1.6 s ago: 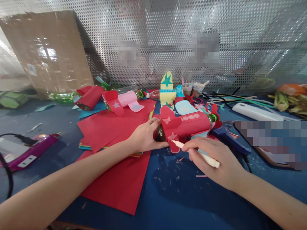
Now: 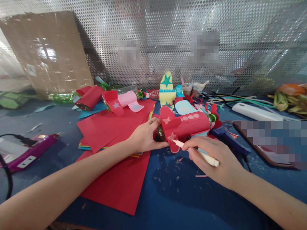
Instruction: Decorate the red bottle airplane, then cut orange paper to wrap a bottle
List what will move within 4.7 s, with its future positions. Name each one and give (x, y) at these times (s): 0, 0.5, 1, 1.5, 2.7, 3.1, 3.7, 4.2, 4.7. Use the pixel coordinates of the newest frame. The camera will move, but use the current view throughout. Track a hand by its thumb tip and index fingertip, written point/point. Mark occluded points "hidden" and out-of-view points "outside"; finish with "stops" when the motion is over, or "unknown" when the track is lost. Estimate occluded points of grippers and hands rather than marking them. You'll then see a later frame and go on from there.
white marker pen: (196, 152) (196, 153) (203, 149) stops
right hand: (192, 148)/(185, 153) (192, 149)/(185, 153) (199, 144)/(196, 146) (198, 147)/(196, 149) (196, 145)/(194, 148) (197, 146)/(196, 150) stops

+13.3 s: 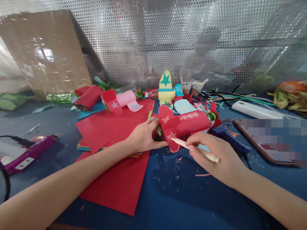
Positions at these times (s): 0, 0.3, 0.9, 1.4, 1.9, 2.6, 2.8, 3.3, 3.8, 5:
red bottle airplane with light blue wings: (184, 124) (184, 124) (184, 124) (183, 124) (184, 124) (184, 126) (186, 126) (185, 127) (178, 116) (179, 122)
white marker pen: (195, 149) (196, 150) (199, 148) (200, 150) (195, 150) (197, 150) (198, 151) (213, 167) (223, 141) (227, 128)
left hand: (168, 143)/(164, 122) (168, 143)/(163, 122) (169, 143)/(165, 123) (168, 143)/(164, 122) (168, 144)/(164, 123) (167, 144)/(165, 124) (167, 144)/(165, 125) (163, 141)/(163, 118) (160, 129)/(159, 115) (160, 136)/(160, 120)
right hand: (192, 146)/(189, 150) (192, 146)/(190, 151) (195, 143)/(193, 147) (195, 144)/(193, 150) (191, 147)/(189, 151) (193, 147)/(192, 149) (195, 147)/(194, 151) (212, 158)/(206, 168) (224, 131)/(216, 142) (238, 111)/(229, 132)

